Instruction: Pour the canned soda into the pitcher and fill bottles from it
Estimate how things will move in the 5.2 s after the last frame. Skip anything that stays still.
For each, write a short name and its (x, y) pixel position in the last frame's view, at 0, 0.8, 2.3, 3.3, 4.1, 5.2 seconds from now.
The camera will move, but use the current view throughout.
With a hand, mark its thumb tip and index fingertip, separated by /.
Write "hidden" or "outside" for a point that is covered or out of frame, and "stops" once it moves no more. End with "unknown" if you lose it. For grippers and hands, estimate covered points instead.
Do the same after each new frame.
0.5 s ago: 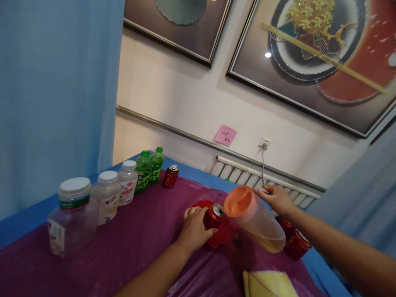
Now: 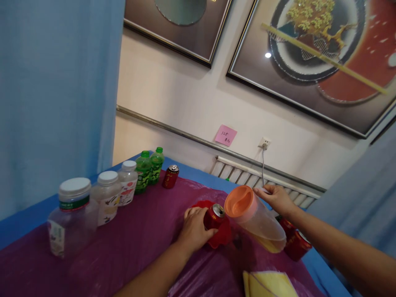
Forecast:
left hand: (215, 232)/(211, 213) (215, 232)/(211, 213) (215, 232)/(211, 214) (215, 232)/(211, 214) (215, 232)/(211, 213) (209, 222)/(204, 204)
right hand: (254, 189)/(270, 197) (254, 190)/(271, 197) (252, 190)/(269, 198) (252, 191)/(269, 198) (253, 191)/(269, 200) (279, 205)/(278, 219)

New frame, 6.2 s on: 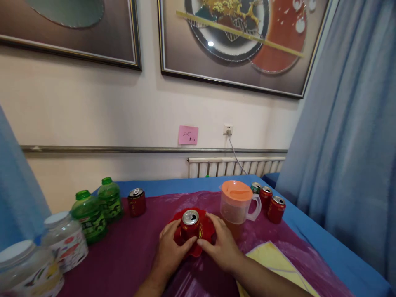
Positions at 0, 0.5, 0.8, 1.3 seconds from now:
red soda can with silver rim: (190, 226) (202, 228) (240, 235) (290, 222)
left hand: (191, 236)/(183, 221) (197, 243)/(190, 219) (190, 234)/(186, 215) (182, 227)/(180, 215)
right hand: (200, 243)/(204, 215) (195, 241)/(200, 216) (236, 243)/(237, 217) (285, 220)/(291, 214)

